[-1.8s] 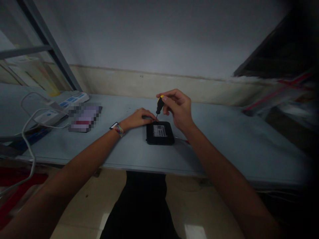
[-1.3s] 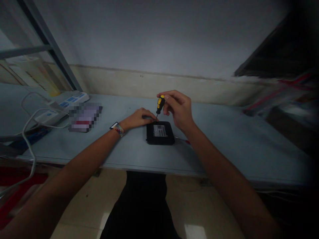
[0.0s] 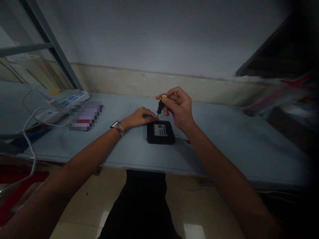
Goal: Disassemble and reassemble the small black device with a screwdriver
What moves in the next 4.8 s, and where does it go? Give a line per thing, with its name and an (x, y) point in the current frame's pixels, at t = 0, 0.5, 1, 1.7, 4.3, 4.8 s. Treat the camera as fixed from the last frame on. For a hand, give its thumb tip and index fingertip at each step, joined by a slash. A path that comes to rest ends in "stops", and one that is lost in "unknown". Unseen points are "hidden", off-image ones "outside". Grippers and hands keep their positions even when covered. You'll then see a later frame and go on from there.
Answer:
black and yellow screwdriver: (160, 107) (161, 109) (161, 109) (161, 106) (148, 107) (177, 101)
tiny dark screw: hidden hidden hidden hidden (129, 106) (153, 101)
left hand: (154, 120)/(158, 120) (154, 120)/(158, 121) (155, 120)/(158, 121) (154, 120)/(158, 121) (156, 119)/(158, 116) (151, 115)/(152, 113)
right hand: (162, 96)/(166, 96) (161, 97)/(166, 98) (159, 97)/(167, 99) (163, 93)/(163, 95) (149, 109)/(147, 104) (181, 99)/(182, 97)

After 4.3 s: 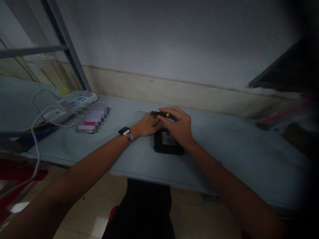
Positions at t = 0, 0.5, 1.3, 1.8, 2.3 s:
black and yellow screwdriver: (157, 114) (187, 109) (182, 113) stops
tiny dark screw: (138, 112) (161, 108) (159, 114) stops
left hand: (163, 126)/(165, 123) (158, 121)/(159, 120) (156, 117)/(157, 113) (156, 115)/(156, 115) (157, 115)/(157, 116)
right hand: (158, 116)/(157, 110) (192, 107)/(192, 105) (186, 111)/(186, 109) stops

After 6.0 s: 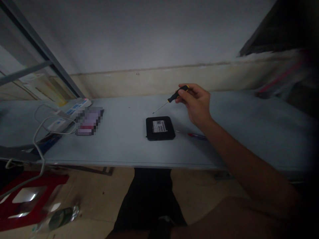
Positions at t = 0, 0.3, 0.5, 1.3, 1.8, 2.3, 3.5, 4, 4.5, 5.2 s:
black and yellow screwdriver: (174, 96) (183, 96) (182, 100) (179, 103) (180, 102) (178, 104) (175, 107) (175, 109) stops
tiny dark screw: (154, 113) (168, 128) (173, 130) hidden hidden hidden hidden hidden hidden hidden
right hand: (177, 90)/(179, 86) (184, 85)/(181, 82) (182, 86)/(180, 83) (176, 95)/(176, 87) (177, 94)/(177, 87) (175, 97)/(175, 89) (171, 103)/(169, 95) (171, 107)/(168, 101) (181, 97)/(170, 99) (178, 101)/(177, 101)

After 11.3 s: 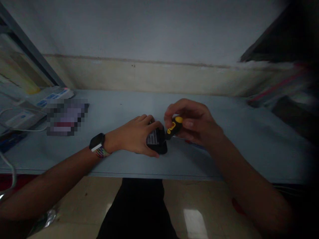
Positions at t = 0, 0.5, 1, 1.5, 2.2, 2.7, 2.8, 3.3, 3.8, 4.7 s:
black and yellow screwdriver: (172, 129) (177, 125) (185, 103) (171, 95) (123, 92) (123, 92) (124, 92) (139, 85) (169, 91) (172, 95)
tiny dark screw: hidden hidden hidden hidden (114, 104) (114, 104) (115, 104) (122, 99) (141, 101) (146, 105)
right hand: (179, 126)/(173, 118) (166, 134)/(171, 127) (195, 79)/(186, 95) (171, 72)/(166, 86) (114, 85)/(122, 90) (115, 85)/(122, 90) (116, 86)/(123, 91) (133, 75)/(139, 82) (175, 77)/(171, 85) (182, 80)/(175, 90)

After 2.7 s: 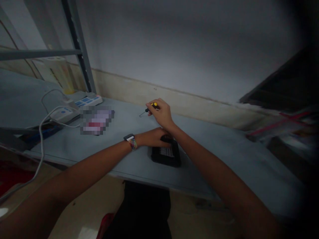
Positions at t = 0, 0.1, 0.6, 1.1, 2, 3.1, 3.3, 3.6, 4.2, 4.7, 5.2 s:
black and yellow screwdriver: (150, 109) (150, 109) (164, 107) (187, 115) (189, 119) (189, 119) (189, 119) (189, 117) (189, 116) (187, 120) (182, 129)
tiny dark screw: (140, 117) (140, 117) (148, 114) (162, 118) (165, 122) (165, 122) (165, 122) (165, 122) (165, 123) (165, 138) hidden
left hand: (172, 147)/(174, 144) (172, 147)/(174, 144) (172, 147)/(173, 141) (170, 140)/(171, 136) (163, 123)/(162, 121) (162, 122)/(161, 122) (163, 122)/(161, 122) (163, 123)/(161, 122) (164, 124)/(162, 123) (161, 122)/(162, 123) (168, 139)/(169, 138)
right hand: (146, 103)/(148, 107) (146, 103)/(148, 107) (163, 99)/(163, 104) (194, 107)/(188, 111) (200, 111)/(191, 116) (199, 110)/(191, 116) (198, 111)/(192, 114) (197, 112)/(195, 115) (197, 112)/(194, 110) (194, 114)/(192, 112) (187, 126)/(186, 118)

